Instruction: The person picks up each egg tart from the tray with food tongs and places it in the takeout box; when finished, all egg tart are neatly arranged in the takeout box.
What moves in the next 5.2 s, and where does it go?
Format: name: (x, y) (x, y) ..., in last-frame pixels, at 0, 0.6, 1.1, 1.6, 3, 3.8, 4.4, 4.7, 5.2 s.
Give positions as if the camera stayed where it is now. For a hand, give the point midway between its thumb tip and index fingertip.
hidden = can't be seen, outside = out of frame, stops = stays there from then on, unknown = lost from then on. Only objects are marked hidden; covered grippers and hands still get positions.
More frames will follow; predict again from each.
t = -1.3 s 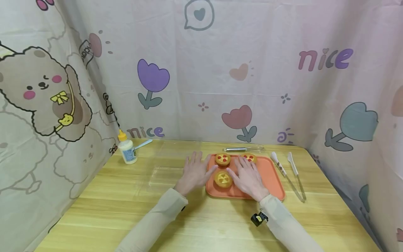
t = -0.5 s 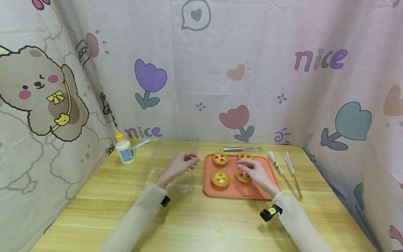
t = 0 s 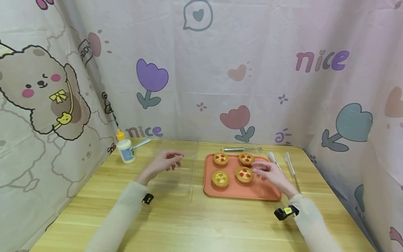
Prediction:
white-tipped food tongs: (286, 172) (286, 172) (286, 172) (286, 172) (285, 170) (287, 166) (287, 161) (284, 159) (279, 159)
left hand: (178, 157) (153, 157) (138, 160) (137, 165) stops
right hand: (250, 168) (273, 171) (284, 178) (289, 181) (288, 182) (289, 177) (290, 171) (291, 167) (287, 169)

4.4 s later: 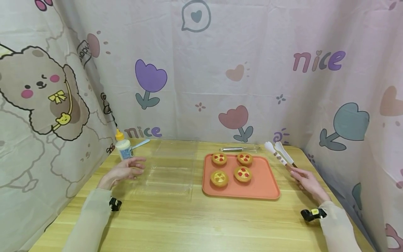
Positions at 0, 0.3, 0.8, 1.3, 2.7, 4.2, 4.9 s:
white-tipped food tongs: (285, 160) (282, 158) (277, 158) (272, 164) (266, 180) (260, 174) (243, 169)
egg tart with red topping: (243, 174) (243, 174) (243, 174) (243, 174) (243, 174) (238, 168) (221, 164)
right hand: (288, 170) (289, 166) (285, 168) (283, 173) (277, 184) (271, 180) (254, 174)

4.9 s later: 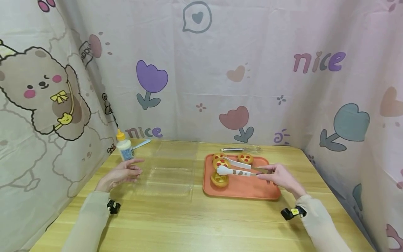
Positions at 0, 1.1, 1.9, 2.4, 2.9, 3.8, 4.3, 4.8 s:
white-tipped food tongs: (244, 169) (223, 165) (206, 166) (196, 165) (188, 166) (179, 168) (177, 168) (175, 168)
egg tart with red topping: (222, 165) (202, 161) (185, 164) (176, 165) (169, 166) (160, 168) stops
right hand: (254, 175) (232, 169) (214, 170) (204, 169) (196, 169) (185, 170) (182, 170) (181, 169)

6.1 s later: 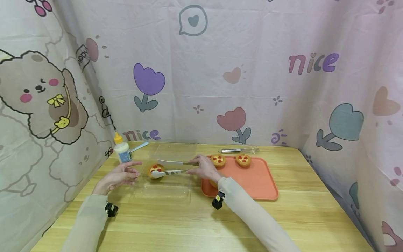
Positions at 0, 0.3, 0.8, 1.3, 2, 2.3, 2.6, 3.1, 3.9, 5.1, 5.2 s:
white-tipped food tongs: (176, 167) (177, 166) (181, 167) (191, 168) (209, 168) (217, 166) (225, 164) (234, 168) (240, 176) stops
right hand: (182, 169) (183, 169) (189, 170) (198, 170) (216, 171) (225, 169) (233, 168) (242, 171) (249, 177) stops

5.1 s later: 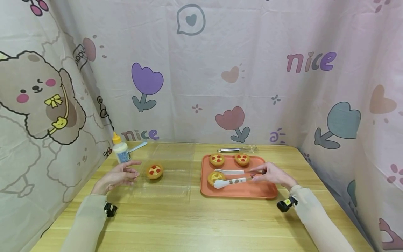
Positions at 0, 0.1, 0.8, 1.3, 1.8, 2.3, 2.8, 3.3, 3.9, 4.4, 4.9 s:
white-tipped food tongs: (240, 176) (240, 176) (236, 174) (232, 170) (226, 167) (216, 167) (205, 169) (195, 170) (189, 172) (185, 176) (181, 177)
egg tart with yellow topping: (217, 179) (217, 179) (213, 175) (207, 170) (202, 167) (192, 168) (182, 170) (173, 171) (167, 175) (164, 180) (160, 183)
right hand: (248, 178) (248, 178) (244, 176) (240, 173) (235, 170) (226, 169) (214, 170) (205, 171) (197, 174) (193, 176) (188, 176)

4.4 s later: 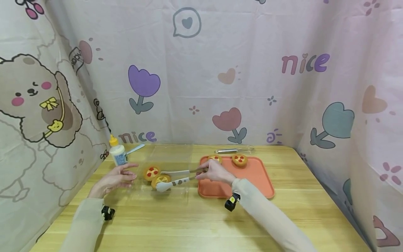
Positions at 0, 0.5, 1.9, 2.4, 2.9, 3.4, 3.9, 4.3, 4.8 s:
white-tipped food tongs: (182, 177) (179, 178) (180, 177) (178, 178) (176, 179) (182, 174) (189, 171) (200, 166) (218, 165)
egg tart with yellow topping: (161, 182) (158, 185) (155, 187) (150, 188) stops
right hand: (190, 177) (186, 178) (189, 174) (186, 177) (184, 178) (191, 174) (197, 172) (209, 168) (226, 167)

